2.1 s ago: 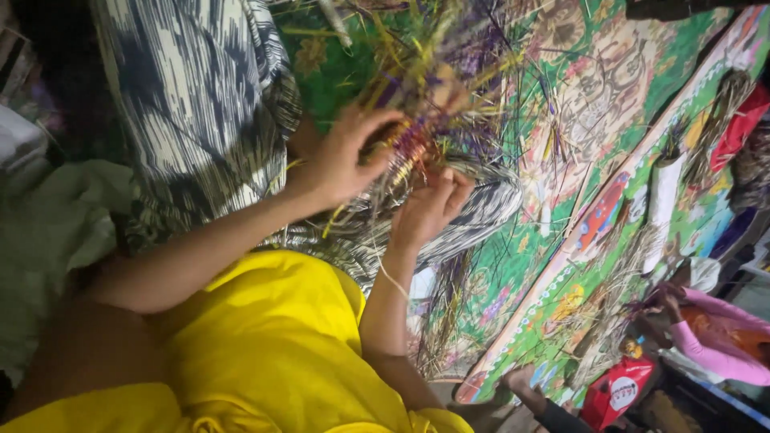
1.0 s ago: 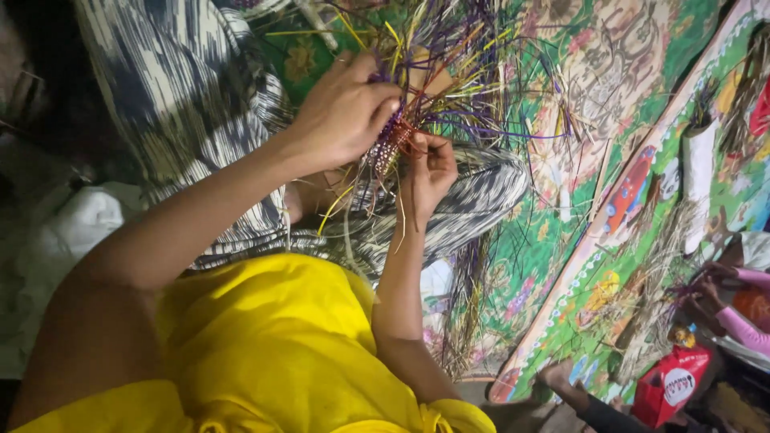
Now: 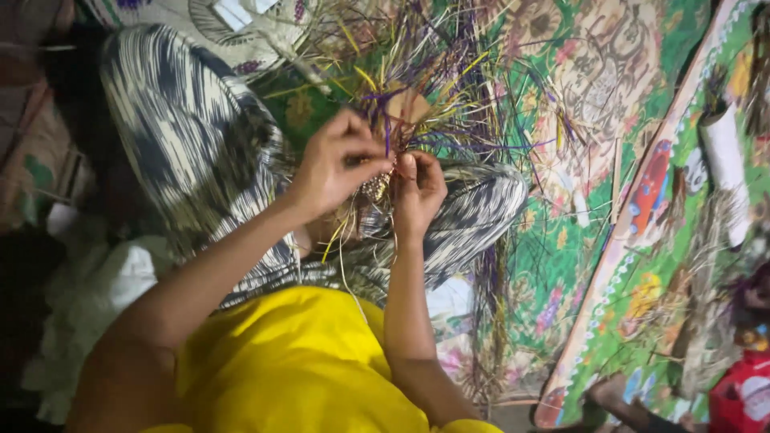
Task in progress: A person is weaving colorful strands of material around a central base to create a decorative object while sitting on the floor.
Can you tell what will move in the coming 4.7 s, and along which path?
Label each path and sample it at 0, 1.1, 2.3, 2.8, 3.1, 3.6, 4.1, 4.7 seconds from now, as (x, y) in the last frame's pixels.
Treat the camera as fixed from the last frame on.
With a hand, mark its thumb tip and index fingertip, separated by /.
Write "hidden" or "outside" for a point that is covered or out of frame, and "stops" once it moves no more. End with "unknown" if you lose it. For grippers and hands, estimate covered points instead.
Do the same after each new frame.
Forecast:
colorful straw weaving on a brown base: (387, 156) (393, 150) (383, 142) (397, 150) (405, 152) (413, 150) (418, 151) (409, 152)
left hand: (387, 168)/(382, 159) (380, 209)/(399, 202) (374, 155)/(378, 143) (391, 164)/(395, 156) (401, 166)/(405, 156) (402, 171)/(407, 153) (405, 174)/(407, 158) (407, 166)/(409, 152)
right hand: (404, 157)/(403, 156) (408, 157)/(408, 154) (391, 154)/(396, 146) (398, 152)/(406, 150) (410, 158)/(414, 156) (520, 154)/(489, 196) (507, 139)/(479, 179) (460, 160)/(457, 174)

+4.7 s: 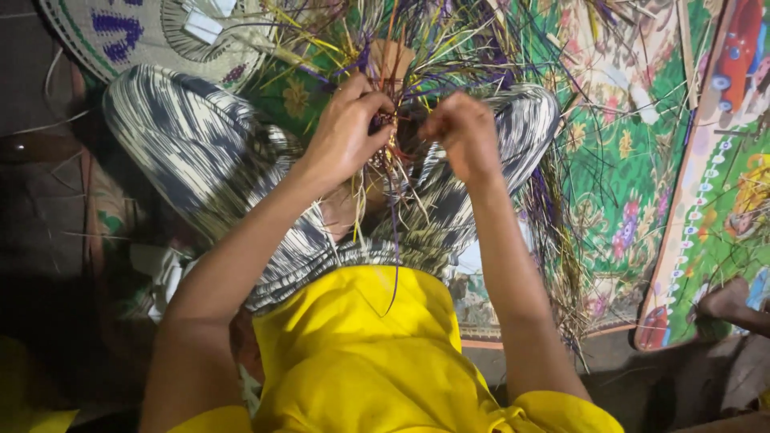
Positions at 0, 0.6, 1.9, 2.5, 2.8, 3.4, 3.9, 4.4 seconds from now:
colorful straw weaving on a brown base: (390, 113) (403, 122) (389, 116) (390, 121) (394, 118) (392, 113) (392, 112) (393, 119)
left hand: (391, 128)/(389, 113) (401, 145)/(403, 118) (383, 119)/(382, 109) (381, 109)/(392, 111) (383, 110)/(397, 101) (386, 132)/(391, 124) (391, 147)/(401, 133) (371, 138)/(384, 108)
right hand: (440, 104)/(440, 121) (408, 128)/(413, 131) (400, 132)/(407, 116) (408, 121)/(404, 119) (406, 123)/(405, 120) (403, 123)/(399, 123) (407, 120)/(405, 121) (411, 126)/(412, 123)

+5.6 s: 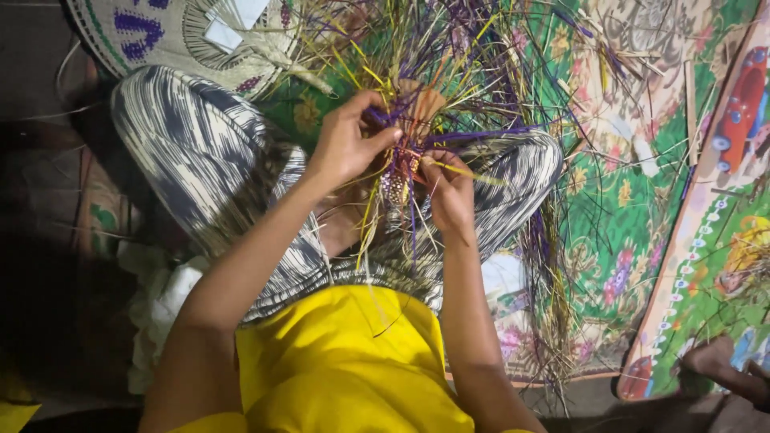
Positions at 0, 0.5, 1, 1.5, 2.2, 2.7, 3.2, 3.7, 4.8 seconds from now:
left hand: (398, 137)/(385, 110) (387, 100)/(382, 92) (382, 133)/(388, 129) (395, 129)/(379, 132) (403, 123)/(403, 113) (428, 112)/(428, 110) (379, 104)/(377, 92) (396, 129)/(394, 120) (389, 139)/(384, 137)
right hand: (427, 158)/(428, 157) (423, 158)/(424, 158) (421, 160)/(423, 161) (425, 168)/(413, 156) (418, 163)/(417, 154) (422, 161)/(410, 144) (405, 158)/(405, 149) (416, 158)/(420, 160) (421, 153)/(421, 156)

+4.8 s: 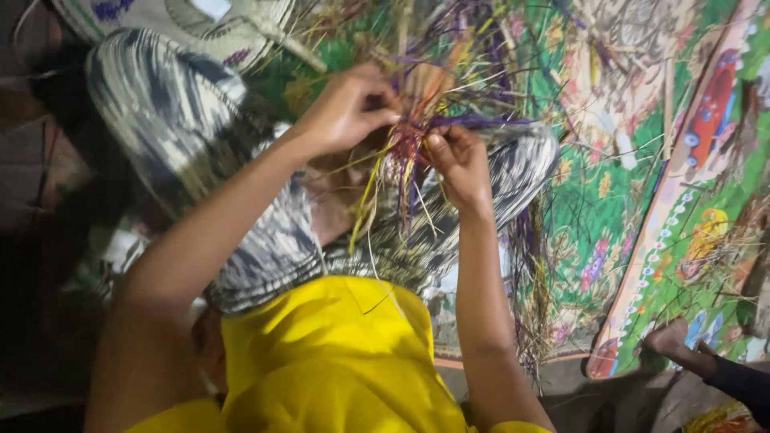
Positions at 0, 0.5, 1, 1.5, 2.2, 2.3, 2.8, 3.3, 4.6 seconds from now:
colorful straw weaving on a brown base: (411, 132) (402, 120) (412, 111) (409, 117) (412, 128) (413, 128) (446, 134) (452, 126) (399, 115)
left hand: (396, 120)/(391, 119) (401, 35)/(387, 34) (394, 122)/(399, 106) (391, 100)/(390, 95) (384, 135)/(381, 112) (390, 136)/(382, 109) (418, 141)/(403, 127) (429, 145)/(420, 120) (389, 146)/(370, 119)
right hand: (428, 137)/(427, 140) (421, 126)/(419, 128) (425, 115)/(426, 113) (424, 122)/(424, 122) (433, 137)/(436, 136) (438, 134)/(441, 132) (472, 132)/(473, 123) (479, 126)/(478, 110) (430, 121)/(424, 131)

